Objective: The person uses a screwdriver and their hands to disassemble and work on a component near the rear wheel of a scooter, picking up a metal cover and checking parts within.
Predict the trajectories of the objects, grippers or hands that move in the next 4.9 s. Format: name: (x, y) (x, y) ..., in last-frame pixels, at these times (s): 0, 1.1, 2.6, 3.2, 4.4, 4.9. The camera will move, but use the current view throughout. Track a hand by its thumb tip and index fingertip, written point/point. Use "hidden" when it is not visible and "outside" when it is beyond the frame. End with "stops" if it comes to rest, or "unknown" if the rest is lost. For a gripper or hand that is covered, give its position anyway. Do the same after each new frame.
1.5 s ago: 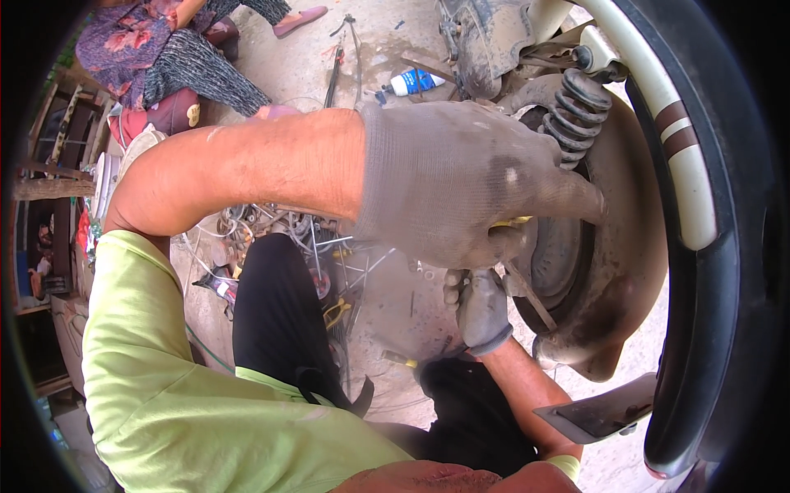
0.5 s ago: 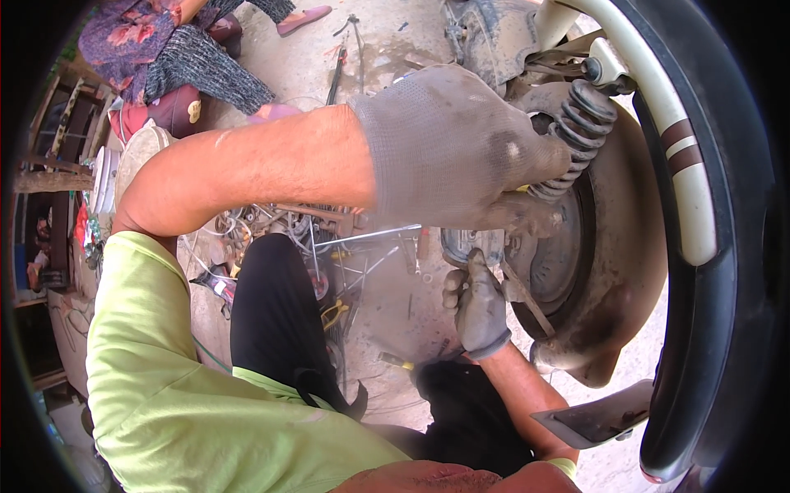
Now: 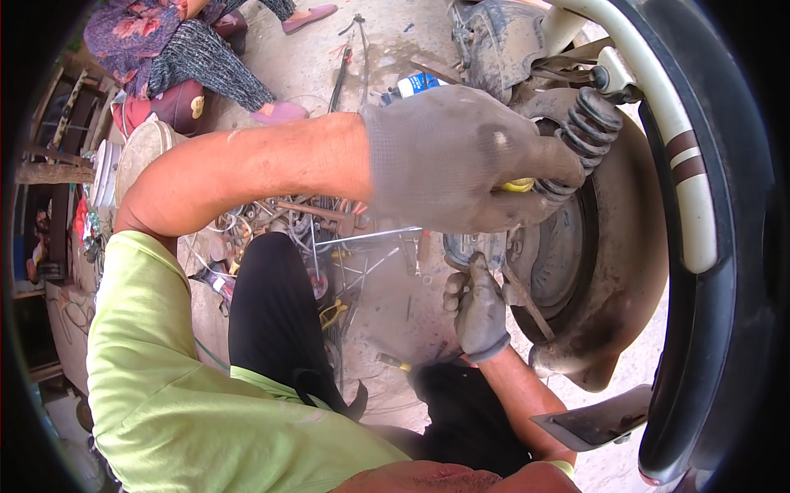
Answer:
yellow-handled screwdriver: (517, 186) hidden hidden hidden (449, 297) (435, 315)
gray metal footrest cover: (474, 248) (479, 216) stops
small screw: hidden hidden hidden hidden (391, 189) (400, 209)
left hand: (519, 208)/(562, 172) (460, 188)/(452, 195) (432, 254)/(437, 259) (421, 302)/(434, 298) (381, 185)/(395, 194) (406, 272)/(415, 265)
right hand: (483, 256)/(458, 279) (454, 308)/(446, 289) (447, 305)/(435, 291) (430, 307)/(420, 286) (461, 331)/(463, 283) (429, 320)/(427, 282)

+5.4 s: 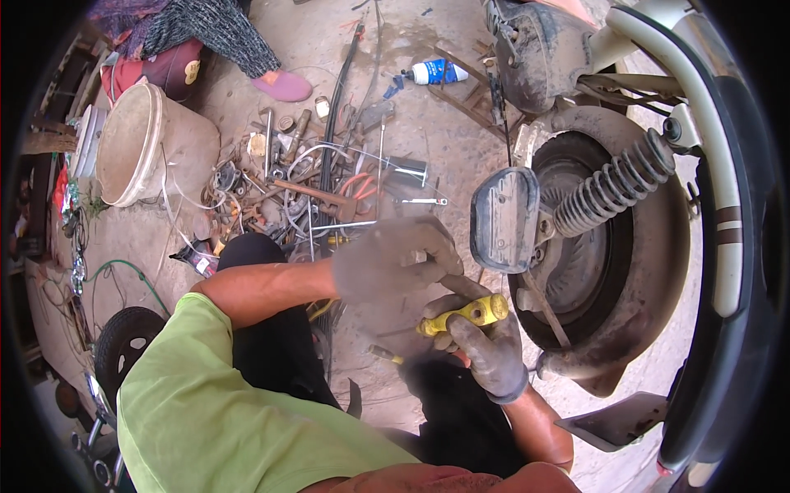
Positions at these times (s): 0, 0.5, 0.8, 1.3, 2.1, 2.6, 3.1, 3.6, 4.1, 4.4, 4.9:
yellow-handled screwdriver: (454, 319) (457, 316) (471, 304) (478, 290) (482, 289) (481, 287) (483, 288) (483, 287) (485, 293) (494, 303) (500, 297)
gray metal footrest cover: (505, 219) (505, 219) (505, 219) (523, 220) (520, 217) (522, 219) (524, 216) (524, 217) (508, 219) (509, 220) (519, 225)
small screw: (434, 229) (443, 253) (470, 204) hidden hidden hidden hidden hidden hidden hidden hidden
left hand: (434, 273)/(453, 266) (434, 256)/(448, 249) (454, 211)/(463, 199) (502, 195)/(511, 186) (500, 193)/(507, 186) (497, 202)/(503, 198) (495, 199)/(501, 193) (494, 205)/(501, 200) (486, 193)/(481, 173) (499, 208)/(488, 209) (503, 215)/(499, 216)
right hand: (450, 323)/(443, 284) (449, 321)/(454, 272) (461, 308)/(478, 259) (472, 288)/(488, 250) (480, 285)/(487, 250) (481, 283)/(489, 248) (481, 283)/(488, 246) (482, 282)/(487, 249) (483, 290)/(481, 258) (486, 316)/(491, 277) (504, 330)/(556, 279)

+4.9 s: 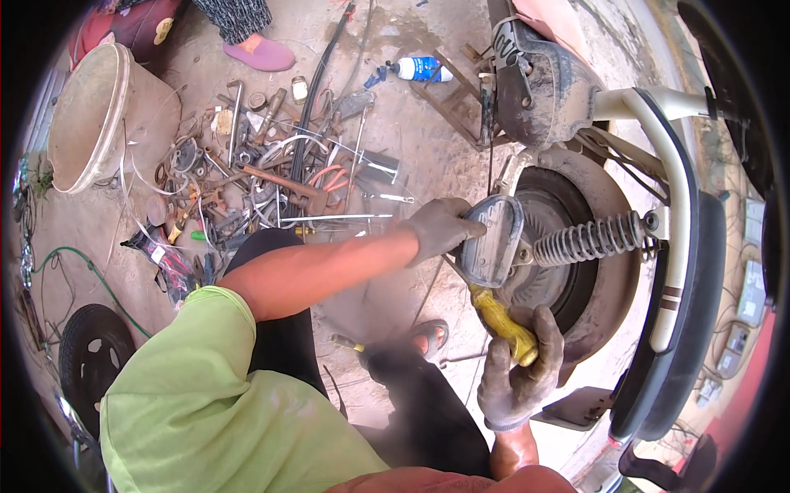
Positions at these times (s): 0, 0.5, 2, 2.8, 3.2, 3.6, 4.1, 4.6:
yellow-handled screwdriver: (496, 318) (552, 257) (546, 245) (547, 227) (549, 231) (548, 233) (549, 227) (547, 236)
left hand: (480, 230)/(473, 227) (488, 228)/(481, 231) (486, 227)/(483, 227) (488, 222)/(486, 225) (488, 213)/(485, 221) stops
right hand: (497, 343)/(541, 309) (579, 285)/(595, 248) (576, 252)/(589, 223) (571, 208)/(592, 181) (572, 215)/(599, 177) (572, 220)/(598, 182) (572, 215)/(601, 183) (576, 224)/(599, 192)

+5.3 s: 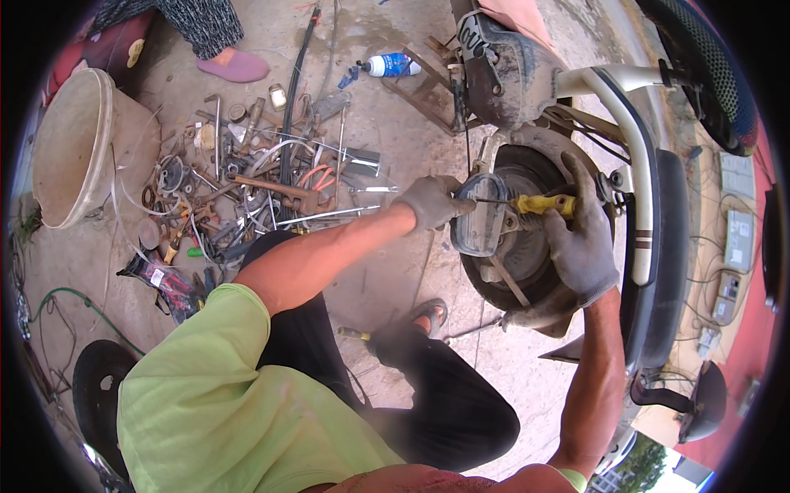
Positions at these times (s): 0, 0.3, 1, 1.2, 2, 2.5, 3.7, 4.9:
yellow-handled screwdriver: (531, 205) (525, 206) (527, 185) (522, 186) (524, 191) (530, 198) (525, 213) (527, 219)
left hand: (469, 207)/(458, 195) (468, 207)/(460, 196) (474, 188)/(471, 195) (473, 188)/(472, 196) (471, 188)/(470, 196) (472, 189)/(471, 199) (469, 196)/(469, 185) (472, 202)/(465, 183)
right hand: (547, 201)/(571, 154) (540, 204)/(557, 172) (542, 167)/(565, 144) (539, 167)/(559, 142) (537, 172)/(557, 145) (549, 188)/(568, 153) (545, 213)/(558, 188) (541, 230)/(551, 220)

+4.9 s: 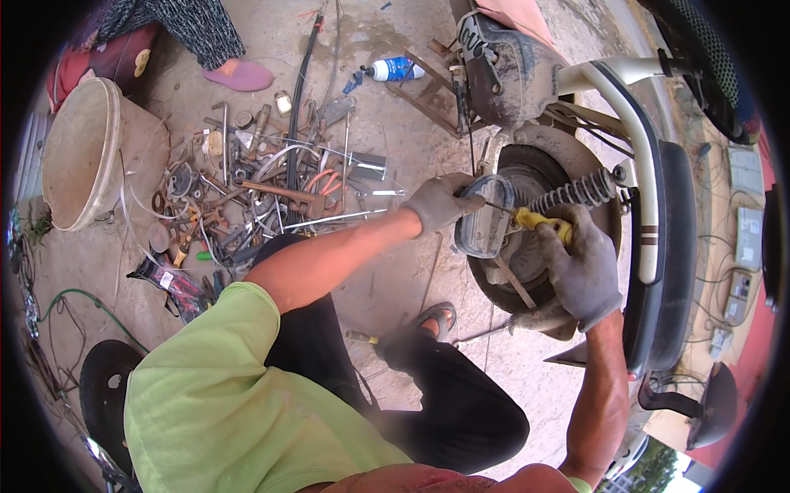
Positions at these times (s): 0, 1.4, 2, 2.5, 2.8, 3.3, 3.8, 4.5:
yellow-handled screwdriver: (531, 219) (535, 214) (527, 197) (528, 196) (530, 197) (527, 193) (533, 197) (517, 203)
gray metal footrest cover: (484, 217) (484, 216) (482, 217) (481, 217) (482, 217) (483, 217) (483, 218) (482, 246)
left hand: (478, 204)/(471, 185) (475, 190)/(475, 182) (476, 192)/(476, 178) (475, 190)/(475, 180) (475, 190)/(473, 182) (477, 190)/(473, 184) (476, 188)/(472, 175) (514, 224)/(529, 179)
right hand: (544, 230)/(555, 219) (554, 214)/(564, 181) (542, 187)/(565, 147) (542, 188)/(566, 156) (543, 186)/(570, 159) (533, 176)/(556, 144) (552, 195)/(571, 147) (507, 236)/(536, 197)

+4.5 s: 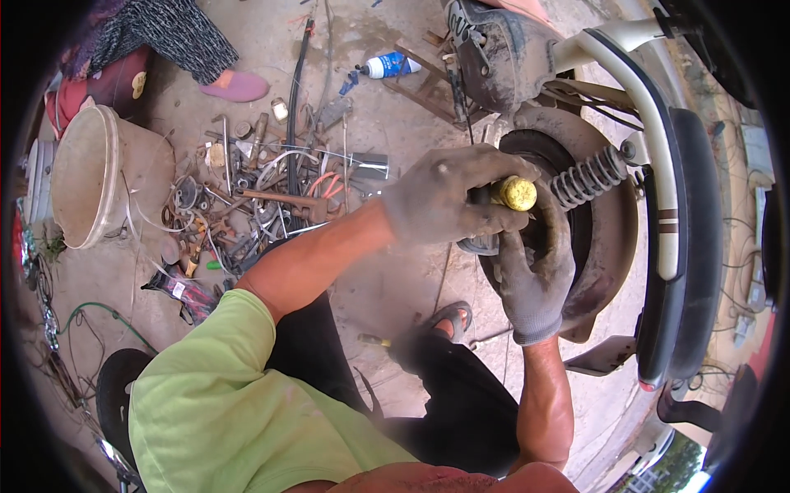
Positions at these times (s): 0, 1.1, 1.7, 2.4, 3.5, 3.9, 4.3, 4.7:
yellow-handled screwdriver: (515, 194) (450, 117) (443, 151) (372, 268) (372, 253) stops
worn red-handled screwdriver: hidden hidden (395, 222) (395, 222) (427, 151) (438, 159) (433, 143) (456, 165)
gray metal footrest cover: (479, 243) (481, 201) (483, 202) (483, 202) (479, 201) (479, 201) (480, 199) (483, 207)
left hand: (512, 217)/(525, 164) (473, 111)/(457, 100) (455, 159)/(450, 162) (395, 255)/(394, 235) (423, 144)/(425, 138) (427, 174)/(444, 163) (442, 156)/(440, 141) (459, 188)/(479, 184)
right hand: (506, 230)/(536, 185) (466, 230)/(490, 198) (465, 228)/(490, 198) (467, 223)/(492, 189) (461, 231)/(488, 195) (462, 231)/(485, 196) (462, 229)/(485, 192) (463, 227)/(485, 188)

